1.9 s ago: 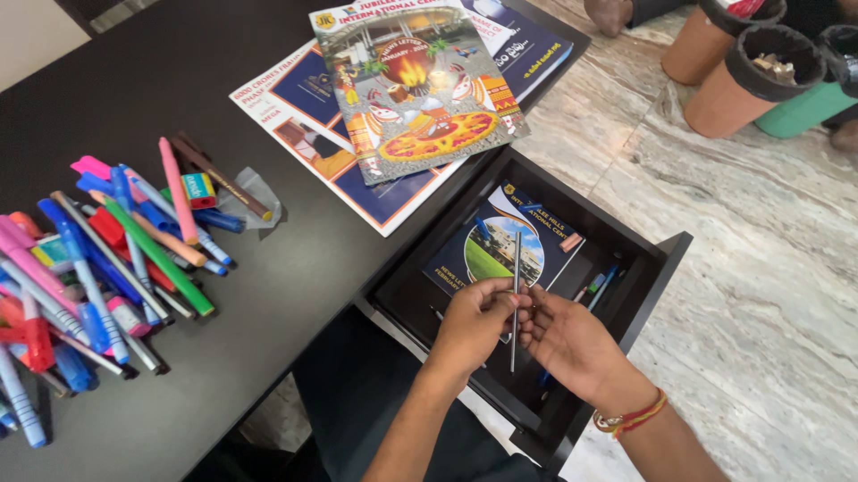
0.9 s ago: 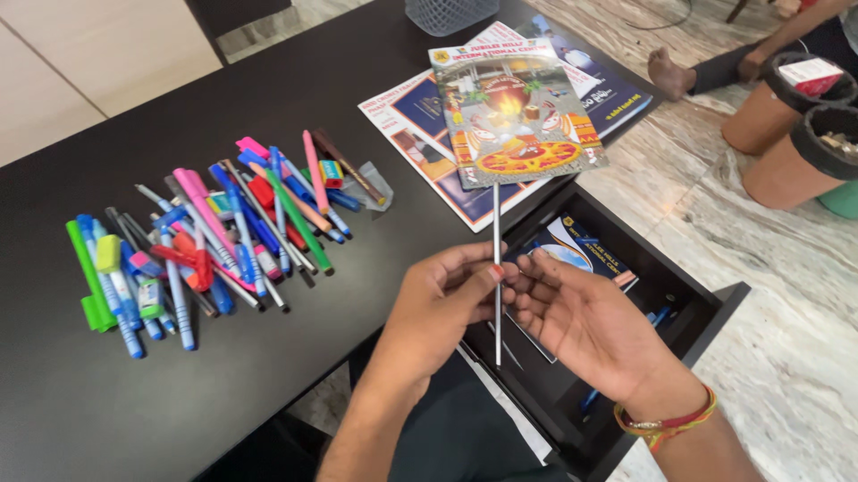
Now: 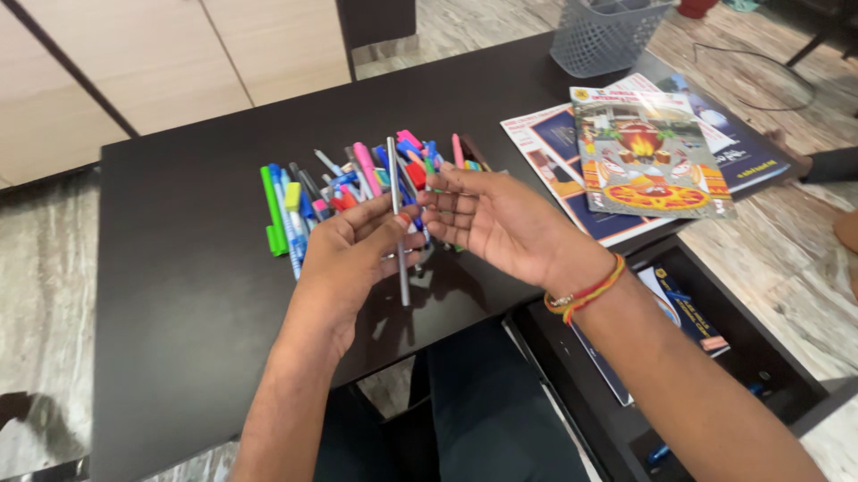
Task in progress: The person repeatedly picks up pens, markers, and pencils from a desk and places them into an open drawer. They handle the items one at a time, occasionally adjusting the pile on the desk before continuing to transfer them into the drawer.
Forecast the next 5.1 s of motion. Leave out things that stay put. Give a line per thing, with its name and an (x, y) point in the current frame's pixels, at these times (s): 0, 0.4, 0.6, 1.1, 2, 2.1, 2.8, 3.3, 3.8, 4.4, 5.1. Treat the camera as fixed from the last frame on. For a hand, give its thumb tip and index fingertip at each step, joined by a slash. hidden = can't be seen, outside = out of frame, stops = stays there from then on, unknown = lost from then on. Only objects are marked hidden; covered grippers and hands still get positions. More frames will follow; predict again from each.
thin silver pen: (398, 221) (330, 209) (306, 203) (293, 202) (267, 199) (270, 198) hidden hidden hidden hidden hidden
left hand: (398, 215)/(408, 200) (331, 198)/(309, 173) (303, 187)/(284, 170) (272, 194)/(270, 178) (258, 162)/(292, 160) (274, 168)/(307, 165) (294, 167)/(342, 206) (287, 163)/(324, 202) (309, 131)/(354, 135) (622, 197)/(626, 197) (714, 310)/(711, 283)
right hand: (453, 170)/(433, 185) (405, 135)/(392, 155) (405, 120)/(388, 148) (426, 105)/(403, 125) (427, 125)/(404, 144) (427, 127)/(405, 146) (420, 137)/(403, 158) (434, 138)/(413, 157) (576, 162)/(545, 182) outside/(829, 274) (806, 334)/(794, 333)

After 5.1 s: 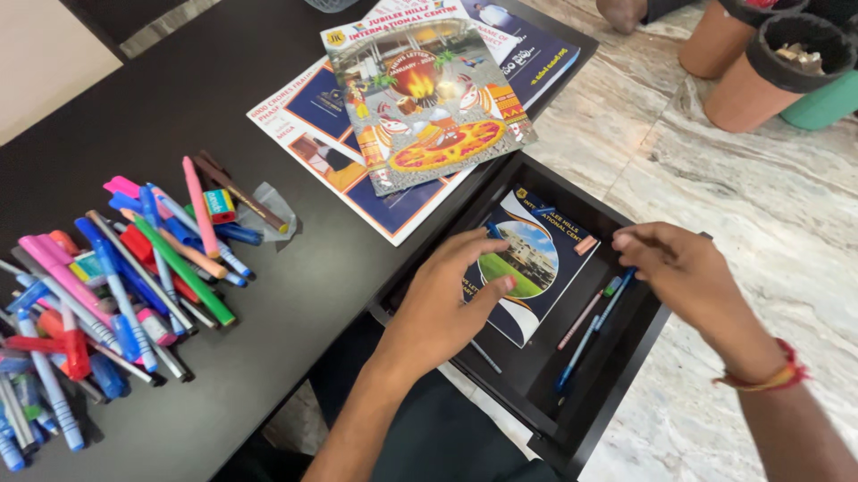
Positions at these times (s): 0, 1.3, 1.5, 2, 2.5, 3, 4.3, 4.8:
peach marker cap: (585, 245) (518, 281) (510, 288) (519, 269) (497, 256) (376, 242) hidden (125, 287)
left hand: (510, 280)/(503, 243) (512, 277)/(507, 258) (499, 275)/(504, 265) (495, 275)/(501, 260) (474, 287)/(477, 253) (301, 317)/(303, 260) outside (127, 319)/(184, 285)
right hand: (627, 241)/(621, 238) (532, 278)/(529, 266) (527, 285)/(521, 280) (537, 271)/(528, 264) (515, 271)/(508, 251) (386, 288)/(373, 264) (154, 299)/(138, 275) (443, 248)/(431, 234)

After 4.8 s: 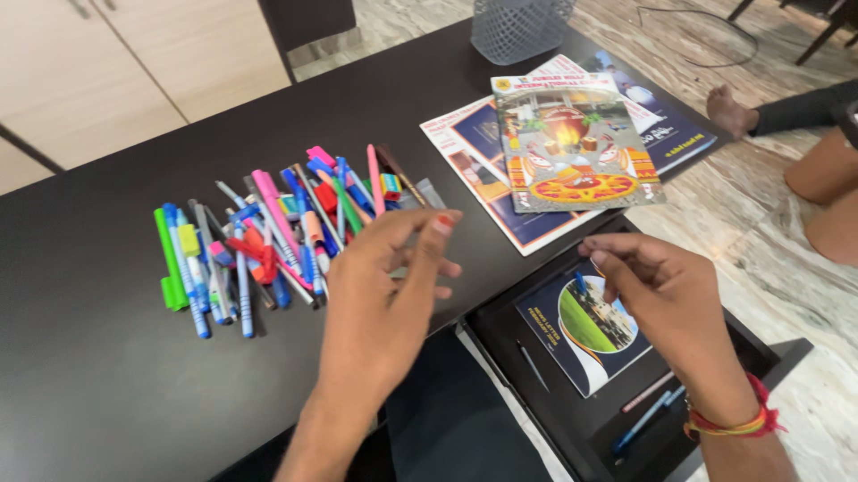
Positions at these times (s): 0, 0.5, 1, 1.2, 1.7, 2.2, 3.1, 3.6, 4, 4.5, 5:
blue pen cap: (637, 270) (637, 270) hidden hidden hidden hidden (589, 321) (574, 329) (588, 330) (601, 330) (596, 333)
left hand: (442, 226)/(455, 220) (615, 294)/(611, 285) (584, 323)/(589, 291) (569, 310)/(586, 272) (587, 284)/(597, 257) (577, 298)/(585, 285) (574, 312)/(567, 316) (583, 334)/(572, 328) (591, 336)/(589, 327) (586, 325)/(593, 323) (593, 306)/(601, 300)
right hand: (600, 258)/(588, 246) (680, 275)/(670, 265) (628, 286)/(642, 259) (596, 295)/(621, 251) (598, 299)/(601, 263) (604, 313)/(593, 294) (620, 323)/(615, 304) (588, 340)/(591, 320) (602, 340)/(595, 325) (631, 353)/(612, 323) (633, 343)/(605, 312)

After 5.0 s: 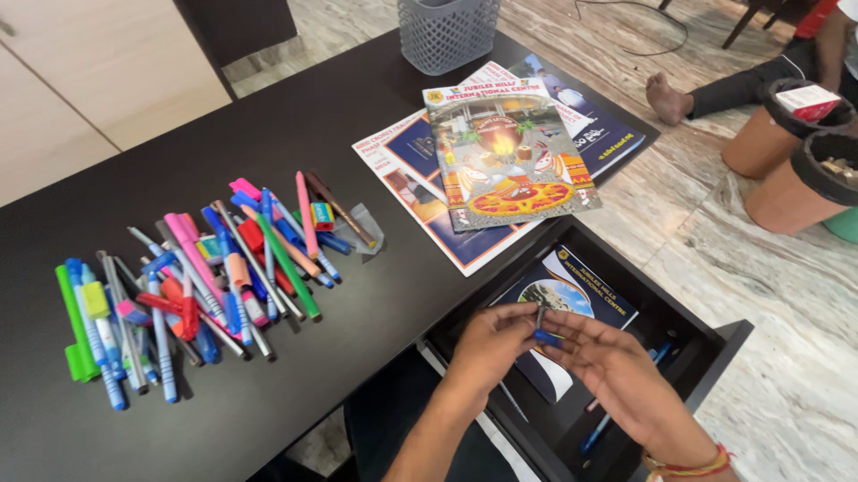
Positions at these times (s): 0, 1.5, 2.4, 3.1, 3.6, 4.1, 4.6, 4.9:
blue pen cap: (547, 337) (242, 250) hidden (237, 276) stops
blue pen cap: (548, 329) (548, 329) (548, 329) (548, 329) (548, 329) (550, 326) (552, 351) (561, 341)
left hand: (532, 317)/(542, 308) (124, 296)/(136, 250) (217, 278)/(200, 217) (561, 334)/(563, 300) (554, 342)/(543, 311) (548, 332)/(541, 313) (549, 334)/(554, 325) (547, 334)/(548, 323)
right hand: (574, 349)/(548, 319) (213, 271)/(200, 230) (451, 224)/(424, 180) (651, 287)/(638, 268) (611, 325)/(595, 305) (574, 339)/(566, 313) (557, 359)/(555, 336) (569, 351)/(570, 326)

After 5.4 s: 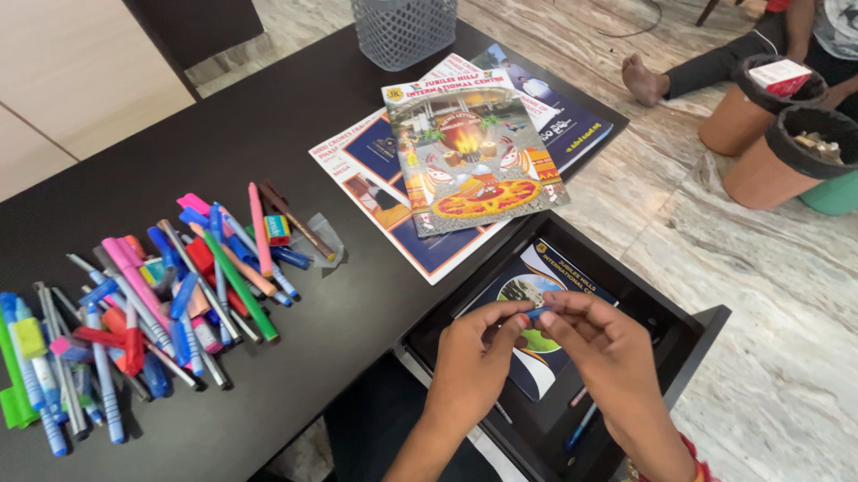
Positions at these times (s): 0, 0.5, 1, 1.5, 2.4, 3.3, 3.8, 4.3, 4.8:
blue pen cap: (536, 312) (452, 305) (190, 298) hidden hidden (121, 324) stops
light blue marker with blue cap: (630, 362) (630, 362) (630, 362) (630, 362) (630, 362) (630, 362) (610, 388) (604, 405) (591, 400)
pink pencil: (579, 396) (579, 396) (579, 396) (579, 396) (579, 396) (579, 396) (603, 381) (599, 389) (595, 376)
slim blue ballpoint pen: (582, 426) (582, 426) (582, 426) (582, 426) (582, 426) (582, 426) (604, 393) (605, 403) (613, 400)
small green eraser: (629, 348) (629, 348) (629, 348) (629, 348) (629, 348) (629, 348) (617, 368) (604, 389) (591, 411)
left hand: (520, 320)/(528, 307) (418, 312)/(414, 295) (94, 372)/(107, 324) outside (299, 382)/(311, 368) (583, 420)/(575, 396) (597, 418)/(582, 386) (596, 421)/(586, 417) (597, 419)/(583, 413)
right hand: (551, 321)/(547, 303) (454, 347)/(458, 327) (140, 367)/(145, 344) (8, 392)/(1, 368) (437, 308)/(438, 292) (628, 324)/(620, 312) (613, 348)/(622, 331) (591, 365)/(601, 363) (582, 355)/(587, 369)

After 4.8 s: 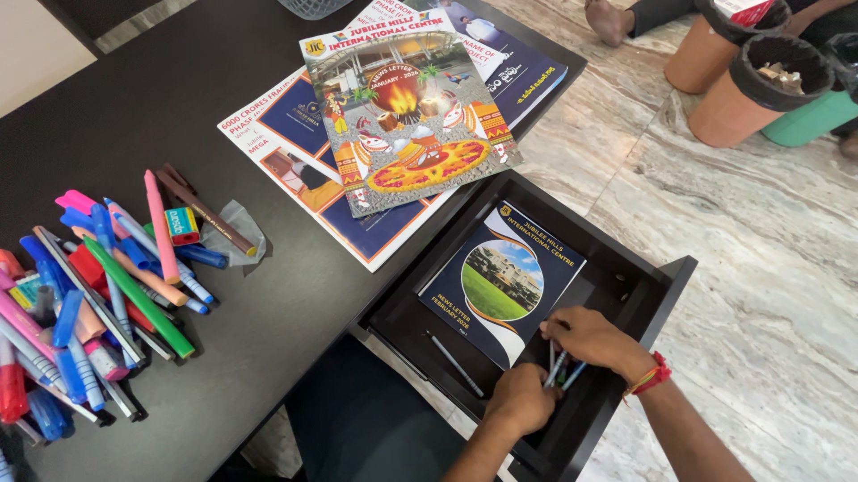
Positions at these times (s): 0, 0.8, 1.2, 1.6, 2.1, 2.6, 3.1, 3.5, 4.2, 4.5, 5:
light blue marker with blue cap: (556, 368) (529, 336) hidden hidden hidden (521, 340) (539, 313) (545, 306) (303, 353) outside outside
pink pencil: (551, 357) (525, 309) (588, 318) stops
slim blue ballpoint pen: (572, 376) (518, 320) (528, 364) stops
small green eraser: (558, 378) hidden hidden hidden hidden (509, 340) hidden hidden (466, 394) stops
left hand: (560, 392)/(546, 386) (531, 351)/(520, 318) (522, 347)/(515, 322) (521, 345)/(515, 322) (505, 325)/(508, 313) (473, 323)/(490, 307) (504, 329)/(523, 325) (479, 348)/(488, 343) (169, 407)/(186, 360) outside outside
right hand: (544, 326)/(550, 340) (549, 354)/(555, 337) (545, 403)/(555, 378) (536, 435)/(549, 413) (531, 375)/(530, 367) (529, 306)/(521, 315) (552, 288)/(525, 293) (555, 272)/(514, 291) (453, 313)/(417, 290) outside/(118, 439) outside

